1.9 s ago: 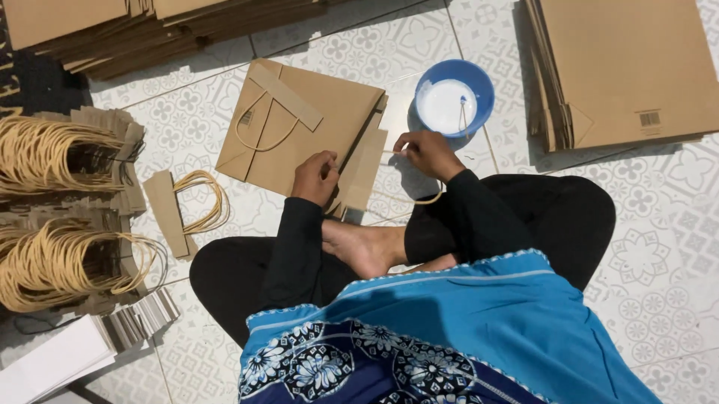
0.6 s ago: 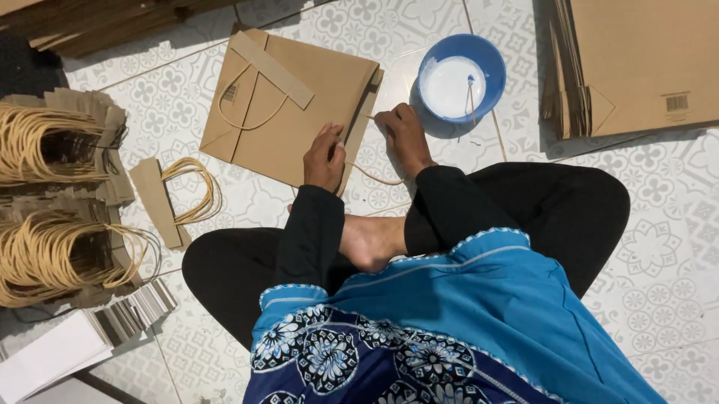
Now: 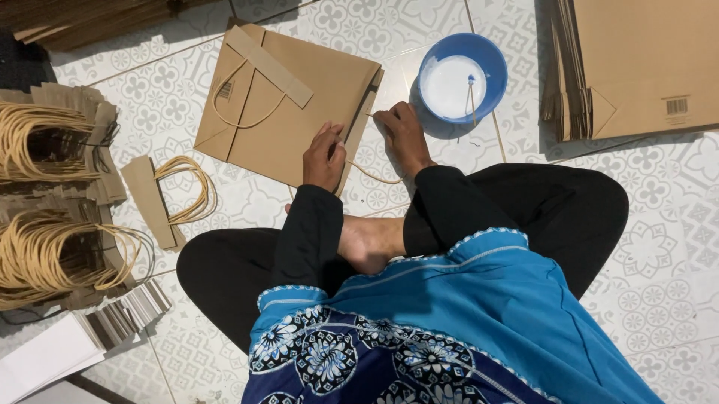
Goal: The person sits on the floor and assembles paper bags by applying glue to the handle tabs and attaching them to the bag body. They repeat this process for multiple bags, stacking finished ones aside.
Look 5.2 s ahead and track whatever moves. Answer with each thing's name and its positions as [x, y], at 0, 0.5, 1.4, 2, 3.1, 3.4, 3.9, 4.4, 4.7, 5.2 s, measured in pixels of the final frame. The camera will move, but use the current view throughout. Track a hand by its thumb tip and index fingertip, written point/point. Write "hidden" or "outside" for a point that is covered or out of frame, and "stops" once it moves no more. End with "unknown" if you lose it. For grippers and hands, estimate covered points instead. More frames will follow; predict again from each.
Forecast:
left hand: [340, 144]/[341, 143] [339, 144]/[341, 144] [342, 145]/[342, 146] [341, 144]/[341, 145] [348, 143]/[351, 131] [346, 145]/[352, 134] [346, 146]/[351, 131] [354, 146]/[355, 130] [360, 138]/[361, 126] [359, 136]/[355, 115]
right hand: [389, 124]/[375, 119] [388, 124]/[374, 120] [389, 124]/[375, 120] [369, 174]/[360, 167] [367, 173]/[362, 172] [387, 125]/[382, 121] [392, 125]/[379, 123] [391, 125]/[379, 123] [370, 123]/[364, 107] [346, 106]/[349, 78]

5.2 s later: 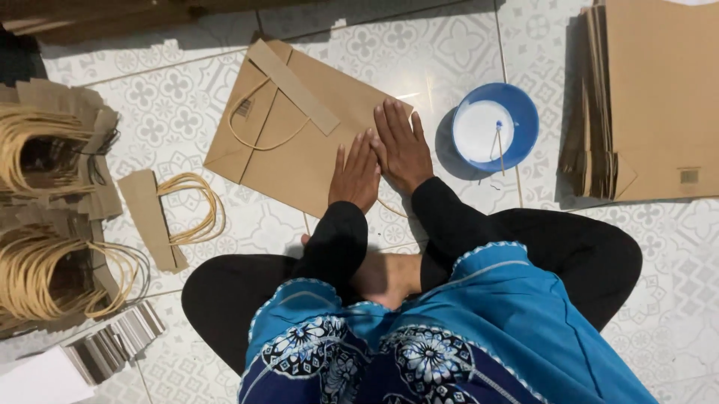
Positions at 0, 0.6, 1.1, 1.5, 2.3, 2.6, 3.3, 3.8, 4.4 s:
brown paper bag: [306, 132] [306, 132] [306, 132] [306, 132] [315, 135] [313, 137] [320, 115] stops
twine handle with cardboard tab: [281, 102] [281, 102] [281, 102] [281, 102] [281, 102] [287, 131] [251, 276] [408, 223] [432, 219]
thin glue brush with blue tip: [500, 147] [500, 147] [500, 147] [500, 147] [500, 147] [500, 147] [500, 147] [500, 147] [537, 129]
left hand: [378, 167]/[375, 143] [383, 195]/[367, 162] [382, 184]/[361, 150] [387, 190]/[365, 156] [286, 119]/[266, 107] [250, 129]/[247, 128] [200, 224]/[195, 219] [387, 196]/[394, 179] [388, 195]/[394, 173]
right hand: [373, 139]/[377, 109] [363, 144]/[360, 112] [368, 133]/[370, 103] [361, 139]/[359, 108] [393, 113]/[403, 84] [395, 106]/[404, 88] [363, 204]/[360, 190] [448, 183]/[449, 174] [543, 151]/[544, 135]

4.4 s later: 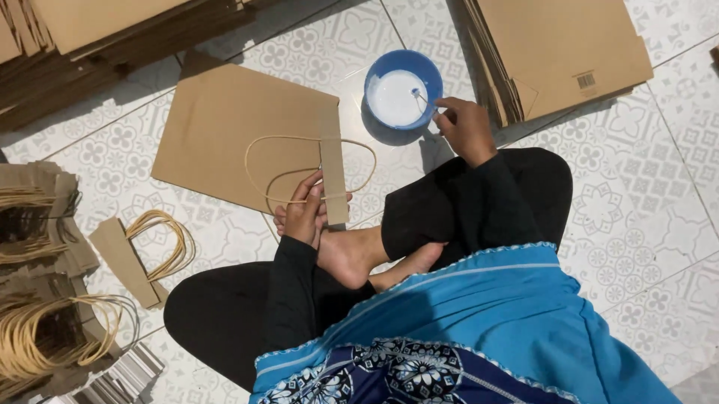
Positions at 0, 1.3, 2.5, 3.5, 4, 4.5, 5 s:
thin glue brush with blue tip: [430, 103] [351, 179] [366, 123] [357, 174] [364, 129] [351, 188] [360, 136]
left hand: [318, 188]/[321, 171] [325, 196]/[321, 178] [335, 208]/[330, 186] [325, 205]/[318, 184] stops
right hand: [439, 118]/[436, 106] [372, 178]/[368, 173] [387, 130]/[383, 124] [380, 172]/[372, 176] [391, 132]/[383, 130] [373, 185]/[367, 186] [383, 143]/[378, 142]

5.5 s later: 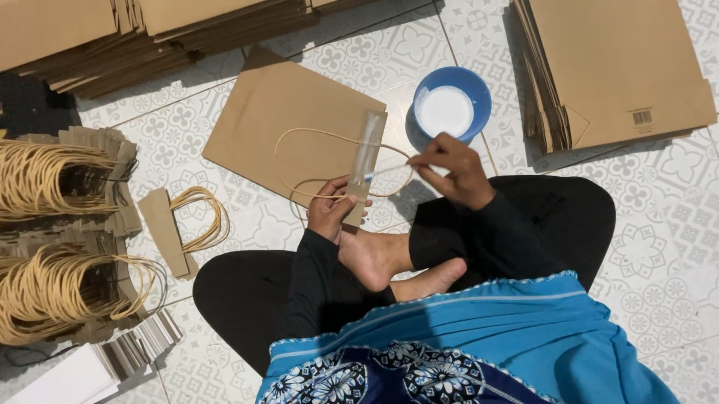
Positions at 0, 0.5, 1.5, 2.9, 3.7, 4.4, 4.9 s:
twine handle with cardboard tab: [338, 165] [335, 164] [320, 160] [312, 160] [315, 161] [324, 167] [338, 169]
thin glue brush with blue tip: [392, 169] [389, 161] [359, 213] [363, 198] [362, 204] [364, 185] [392, 123]
left hand: [355, 198]/[352, 179] [338, 184]/[349, 173] [322, 182]/[334, 167] [316, 181]/[328, 165] [320, 182]/[331, 166] [328, 186]/[340, 170] [340, 189]/[352, 173]
right hand: [417, 166]/[412, 164] [410, 169]/[401, 167] [387, 212]/[377, 213] [394, 200]/[384, 203] [392, 203]/[382, 206] [386, 188]/[381, 189] [417, 134]/[410, 128]

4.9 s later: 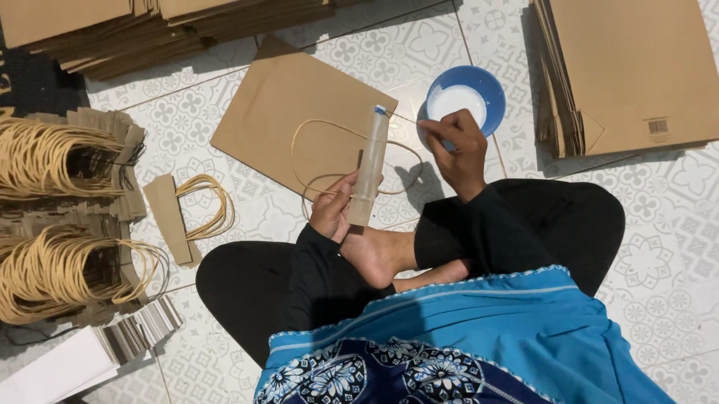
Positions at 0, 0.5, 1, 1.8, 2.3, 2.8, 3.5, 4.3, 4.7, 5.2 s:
brown paper bag: [302, 122] [302, 122] [302, 122] [302, 122] [293, 124] [292, 129] stops
twine handle with cardboard tab: [346, 163] [345, 165] [436, 200] [526, 133] [380, 194] [360, 175] [366, 177] stops
thin glue brush with blue tip: [404, 119] [408, 144] [477, 129] stops
left hand: [348, 183]/[360, 168] [346, 184]/[360, 169] [408, 214]/[434, 208] [347, 178]/[348, 167] [311, 166]/[313, 154] [325, 181]/[323, 169] [335, 195]/[325, 172] stops
right hand: [428, 131]/[421, 124] [431, 153]/[429, 145] [417, 160]/[419, 136] [496, 119]/[498, 112] [406, 172]/[405, 169] [388, 161]/[379, 156] [378, 157]/[386, 161] stops

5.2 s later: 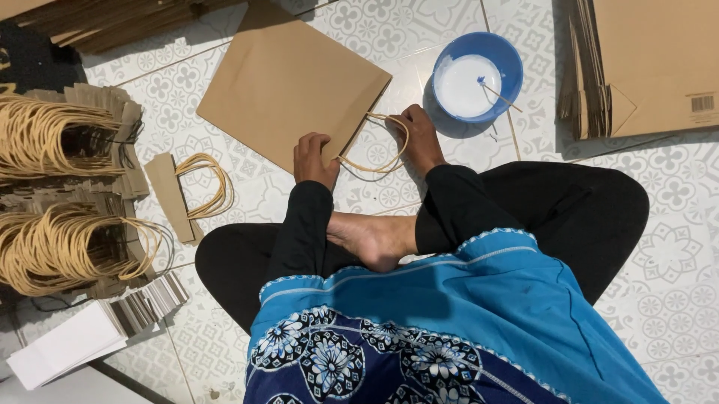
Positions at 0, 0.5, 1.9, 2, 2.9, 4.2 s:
left hand: [337, 163]/[329, 141] [333, 159]/[329, 140] [347, 163]/[335, 138] [346, 161]/[333, 135] [362, 123]/[358, 93] [374, 127]/[371, 100]
right hand: [386, 120]/[399, 128] [389, 117]/[403, 128] [383, 126]/[378, 111] [345, 136]/[340, 108] [342, 127]/[330, 96] [333, 144]/[339, 126]

